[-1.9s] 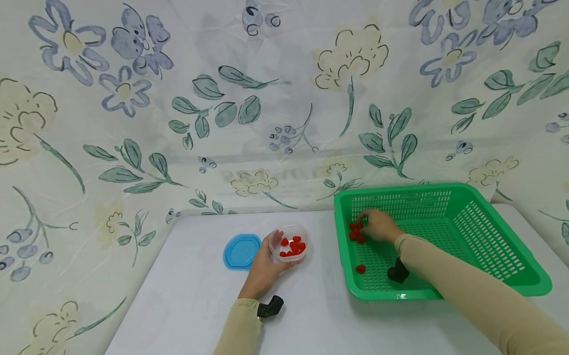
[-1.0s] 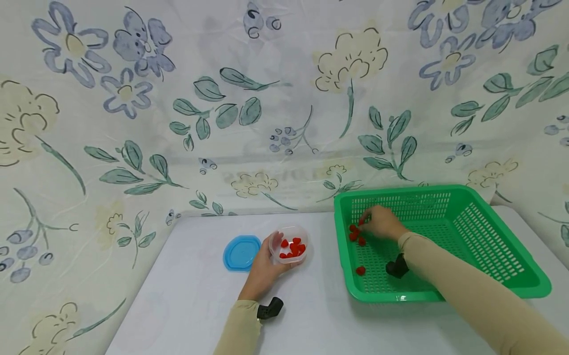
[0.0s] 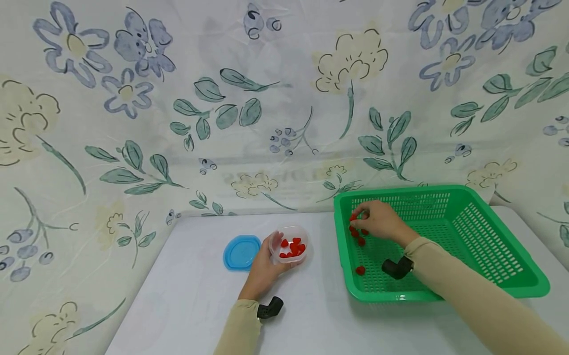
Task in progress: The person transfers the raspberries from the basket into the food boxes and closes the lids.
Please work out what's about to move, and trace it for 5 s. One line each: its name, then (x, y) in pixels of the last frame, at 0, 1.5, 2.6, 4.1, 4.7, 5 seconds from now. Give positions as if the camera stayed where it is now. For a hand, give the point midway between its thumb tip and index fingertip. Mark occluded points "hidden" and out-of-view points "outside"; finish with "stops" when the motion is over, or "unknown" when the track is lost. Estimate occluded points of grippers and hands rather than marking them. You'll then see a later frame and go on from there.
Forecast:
red raspberry: (353, 229) (318, 232) (288, 241) (293, 246) hidden hidden
right hand: (337, 220) (301, 234) (272, 241) (281, 240) (274, 236) (274, 234)

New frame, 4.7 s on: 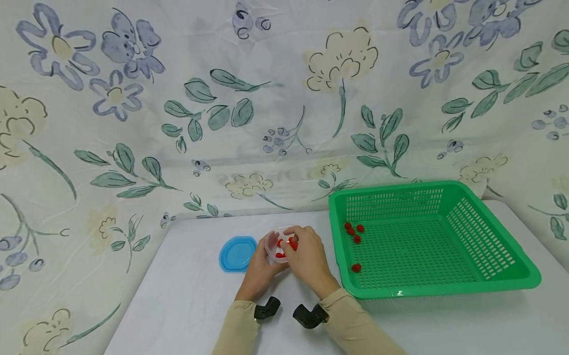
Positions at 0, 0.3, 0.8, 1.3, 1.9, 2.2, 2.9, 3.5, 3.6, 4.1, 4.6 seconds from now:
right hand: (269, 237) (269, 234) (285, 227) (302, 219) (320, 212) (327, 210) (339, 215) (339, 225) (340, 226) (343, 229) (343, 230)

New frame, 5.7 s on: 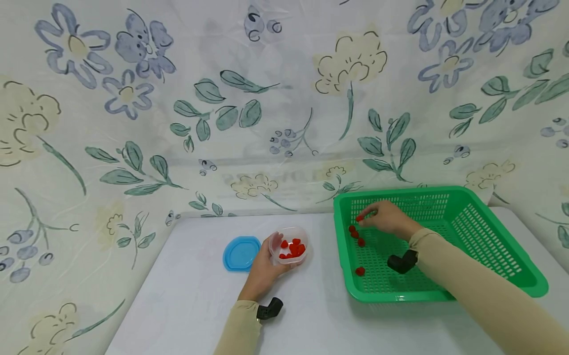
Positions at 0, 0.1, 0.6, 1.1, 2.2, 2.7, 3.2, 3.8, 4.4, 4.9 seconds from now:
red raspberry: (360, 218) (359, 217) (353, 216) (342, 224) (308, 237) (292, 241) (289, 243) (293, 246) (292, 246) hidden
right hand: (343, 220) (342, 220) (335, 219) (325, 226) (293, 239) (277, 242) (275, 244) (281, 241) (279, 242) (273, 239)

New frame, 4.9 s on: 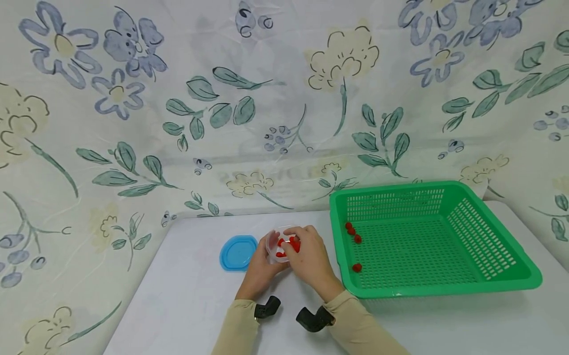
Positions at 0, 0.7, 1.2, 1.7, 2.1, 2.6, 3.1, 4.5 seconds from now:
right hand: (269, 237) (276, 229) (298, 223) (319, 211) (329, 207) (333, 208) (333, 212) (331, 228)

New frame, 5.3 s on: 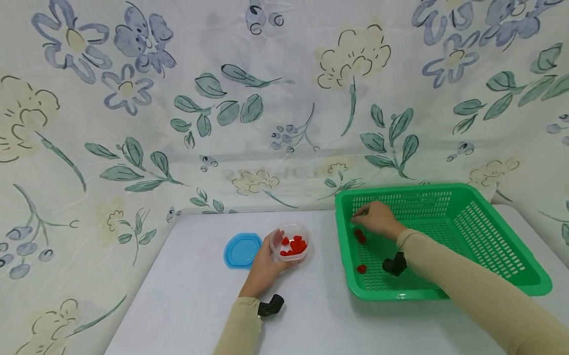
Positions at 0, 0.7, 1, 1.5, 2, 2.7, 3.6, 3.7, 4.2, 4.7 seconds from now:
red raspberry: (355, 218) (355, 210) (352, 211) (337, 218) (314, 229) (286, 236) (286, 236) (285, 236) (285, 240) hidden
right hand: (337, 218) (337, 211) (335, 213) (320, 220) (299, 230) (271, 237) (270, 235) (270, 236) (270, 238) (266, 234)

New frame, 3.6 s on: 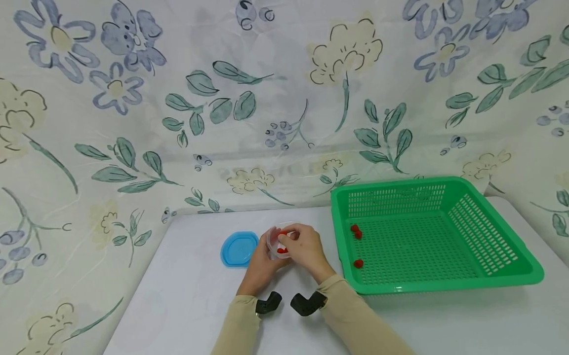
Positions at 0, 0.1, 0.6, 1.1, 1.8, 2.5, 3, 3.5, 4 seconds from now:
right hand: (267, 233) (267, 233) (267, 236) (262, 231) (278, 216) (311, 202) (324, 202) (333, 209) (337, 215)

